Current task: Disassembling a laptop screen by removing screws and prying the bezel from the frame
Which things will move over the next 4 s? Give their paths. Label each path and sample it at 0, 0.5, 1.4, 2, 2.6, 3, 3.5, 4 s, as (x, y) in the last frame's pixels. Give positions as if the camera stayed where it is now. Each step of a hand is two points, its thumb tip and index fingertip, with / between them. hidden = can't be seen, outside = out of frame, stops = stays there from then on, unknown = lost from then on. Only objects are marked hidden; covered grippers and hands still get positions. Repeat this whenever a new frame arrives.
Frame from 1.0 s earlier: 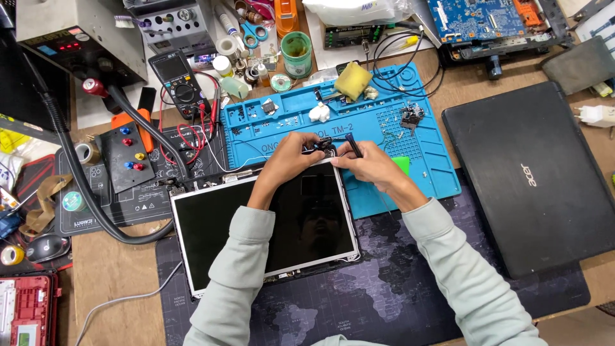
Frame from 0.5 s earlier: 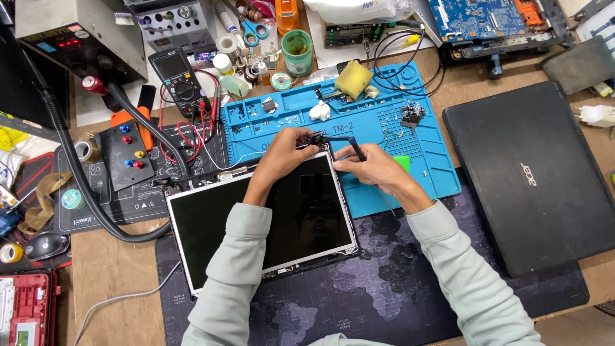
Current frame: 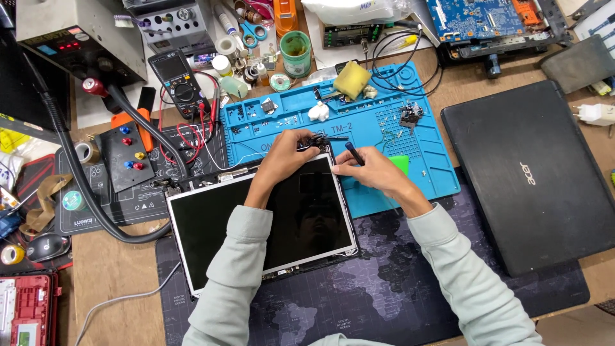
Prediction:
black screwdriver: (356, 155) (353, 136) (369, 137) (366, 137) (363, 136) stops
left hand: (318, 153)/(319, 143) (317, 158)/(322, 140) (319, 150)/(321, 143) (317, 155)/(318, 156) (320, 152)/(323, 151) (320, 152)/(322, 150) (320, 155)/(321, 150) (315, 151)/(317, 149)
right hand: (335, 170)/(335, 161) (332, 138)/(330, 137) (352, 137)/(349, 133) (354, 137)/(351, 133) (351, 138)/(349, 134) (340, 142)/(341, 136) stops

